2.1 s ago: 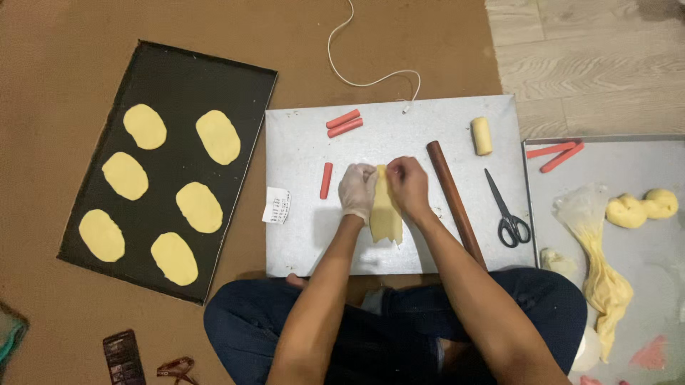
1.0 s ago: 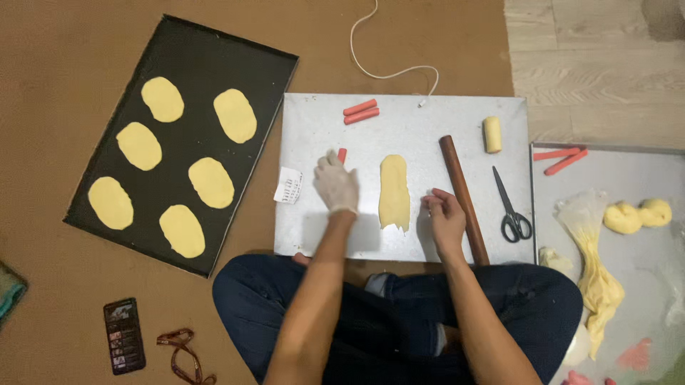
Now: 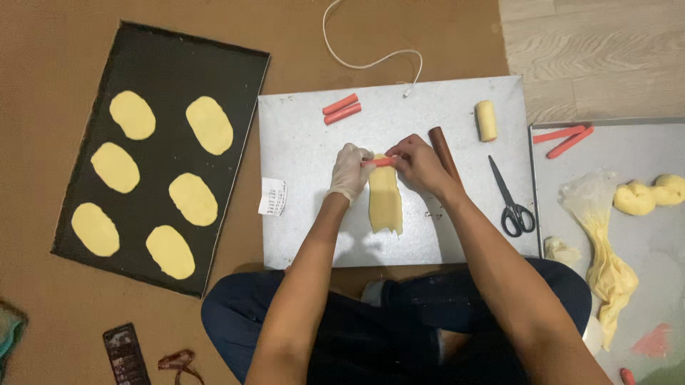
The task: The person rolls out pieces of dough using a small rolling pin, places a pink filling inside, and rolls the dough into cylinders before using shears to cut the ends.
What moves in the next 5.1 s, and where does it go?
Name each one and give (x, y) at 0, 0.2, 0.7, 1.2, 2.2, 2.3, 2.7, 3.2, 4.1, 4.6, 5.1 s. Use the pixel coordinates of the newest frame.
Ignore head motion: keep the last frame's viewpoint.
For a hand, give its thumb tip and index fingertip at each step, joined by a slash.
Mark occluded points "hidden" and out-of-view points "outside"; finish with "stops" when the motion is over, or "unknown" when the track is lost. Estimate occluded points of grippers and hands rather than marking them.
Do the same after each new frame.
yellow dough piece: (384, 195) (384, 195) (384, 195) (386, 198) (383, 197) (385, 205) (388, 207) (383, 204) (387, 217) (388, 232) (390, 227)
pink sausage stick: (381, 161) (382, 159) (377, 162) (384, 163) (381, 179) hidden hidden hidden hidden hidden hidden
left hand: (375, 167)/(371, 157) (379, 165)/(377, 154) (368, 203)/(367, 190) (381, 168)/(381, 157) (384, 206)/(382, 194) (385, 191)/(379, 190) (388, 203)/(379, 201) (387, 219)/(385, 201) (386, 242)/(386, 235) (384, 246)/(373, 244) (384, 237)/(384, 220)
right hand: (390, 161)/(388, 155) (385, 159)/(383, 152) (399, 193)/(395, 195) (384, 163)/(385, 156) (390, 203)/(381, 193) (394, 195)/(388, 185) (392, 201)/(389, 195) (392, 218)/(383, 207) (396, 249)/(387, 232) (401, 256)/(399, 246) (395, 241)/(392, 224)

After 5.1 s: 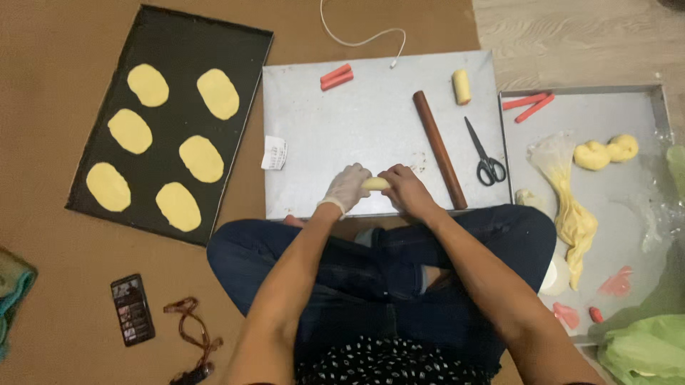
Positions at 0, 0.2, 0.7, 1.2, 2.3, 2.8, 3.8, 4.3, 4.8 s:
yellow dough piece: (376, 184) (375, 184) (373, 187) (391, 195) (439, 92) stops
yellow dough piece: (591, 156) (591, 156) (591, 156) (591, 156) (591, 156) (591, 156) (585, 154) (537, 141) (369, 177)
left hand: (371, 194)/(371, 179) (366, 190)/(363, 182) (369, 195)/(366, 182) (383, 197)/(378, 176) (360, 159)/(343, 147) (366, 160)/(364, 179) (364, 183)/(350, 151) (359, 172)/(356, 154) (348, 170)/(342, 162)
right hand: (380, 190)/(377, 176) (380, 192)/(379, 180) (375, 197)/(378, 183) (397, 206)/(399, 186) (435, 100)/(458, 92) (455, 127)/(458, 119) (577, 162)/(585, 132) (531, 143)/(553, 124) (404, 161)/(407, 153)

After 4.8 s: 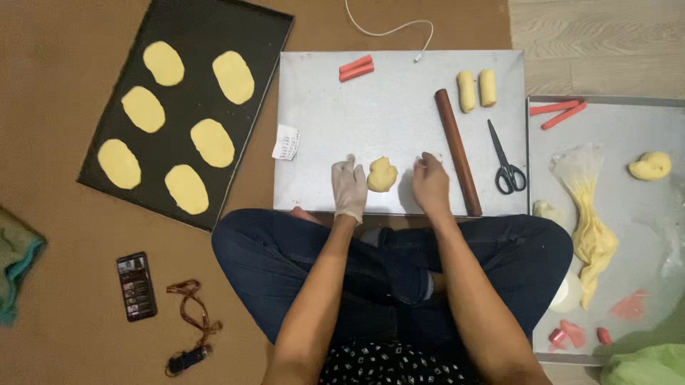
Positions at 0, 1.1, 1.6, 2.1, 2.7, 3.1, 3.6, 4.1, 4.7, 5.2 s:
yellow dough piece: (381, 174) (382, 159) (380, 153) stops
wooden rolling pin: (458, 152) (458, 152) (455, 150) (388, 156) (391, 122) (390, 112) (391, 101) (390, 101) (386, 128) (382, 159)
left hand: (359, 167)/(354, 157) (371, 154)/(371, 143) (401, 184)/(386, 151) (366, 156)/(351, 130) (365, 105)/(347, 76) (367, 91)/(347, 63) (369, 73)/(348, 46) (369, 125)/(365, 93) (379, 99)/(365, 78) (369, 155)/(357, 129)
right hand: (419, 161)/(423, 153) (392, 161)/(388, 144) (446, 175)/(469, 162) (397, 162)/(397, 143) (397, 103)/(399, 82) (400, 92)/(402, 65) (401, 73)/(405, 47) (405, 111)/(412, 91) (401, 103)/(407, 92) (389, 164)/(400, 143)

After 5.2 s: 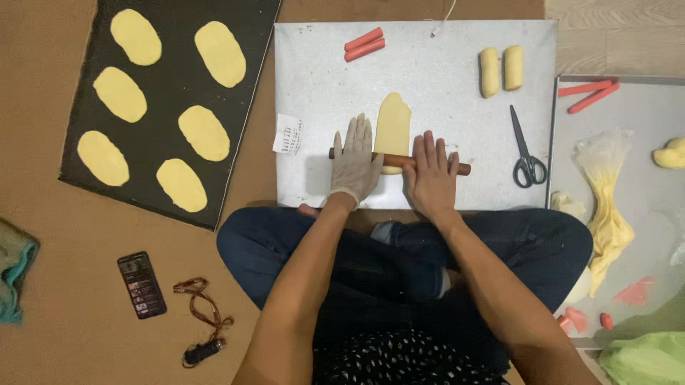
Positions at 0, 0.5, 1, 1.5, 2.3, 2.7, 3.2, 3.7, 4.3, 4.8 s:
yellow dough piece: (393, 133) (393, 133) (393, 133) (393, 133) (393, 133) (391, 151) (392, 169) (402, 139) (396, 142) (397, 140)
wooden rolling pin: (399, 161) (398, 185) (395, 193) (395, 201) (471, 150) stops
left hand: (383, 154)/(369, 123) (377, 196)/(368, 158) (375, 210)/(366, 169) (373, 220)/(364, 180) (359, 148)/(356, 136) (391, 116)/(390, 108) (385, 147)/(392, 150) (384, 142)/(383, 140) (385, 200)/(380, 175) (387, 200)/(391, 179)
right hand: (406, 165)/(417, 139) (409, 206)/(414, 171) (412, 218)/(413, 181) (413, 224)/(413, 191) (464, 166)/(481, 148) (401, 116)/(403, 111) (411, 155)/(404, 157) (421, 150)/(422, 142) (399, 200)/(404, 178) (392, 208)/(393, 177)

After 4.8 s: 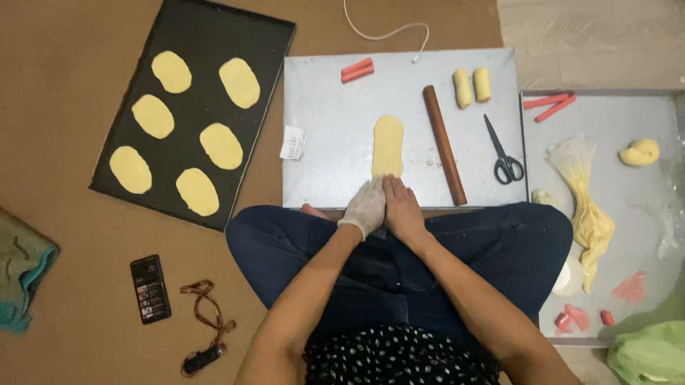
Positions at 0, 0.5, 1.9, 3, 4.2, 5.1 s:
left hand: (381, 201)/(384, 184) (383, 209)/(384, 193) (388, 184)/(380, 172) (385, 127)/(382, 126) (382, 133)/(377, 106) (373, 111)/(373, 115)
right hand: (386, 205)/(385, 178) (389, 211)/(383, 186) (406, 185)/(408, 166) (397, 128)/(398, 125) (409, 129)/(400, 110) (417, 126)/(419, 116)

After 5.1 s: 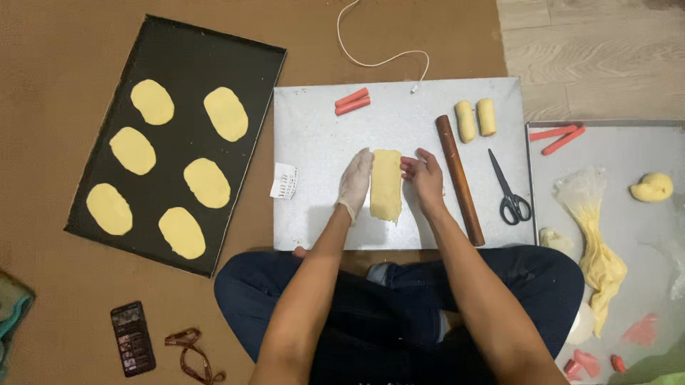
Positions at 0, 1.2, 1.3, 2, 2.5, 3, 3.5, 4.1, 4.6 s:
pink sausage stick: (353, 106) (357, 114) (364, 121) (405, 252) (412, 321) (429, 337) (430, 343) (432, 283) (434, 260)
left hand: (369, 152)/(369, 150) (350, 127)/(347, 115) (362, 132)/(362, 123) (405, 260)/(397, 235) (410, 317)/(402, 291) (425, 329)/(419, 302) (406, 313)/(422, 316) (405, 275)/(411, 265) (412, 261)/(425, 246)
right hand: (416, 163)/(419, 150) (427, 170)/(425, 160) (431, 165)/(425, 157) (431, 234)/(434, 220) (438, 285)/(439, 281) (452, 293)/(453, 296) (510, 226)/(511, 219) (437, 273)/(429, 257) (447, 254)/(447, 244)

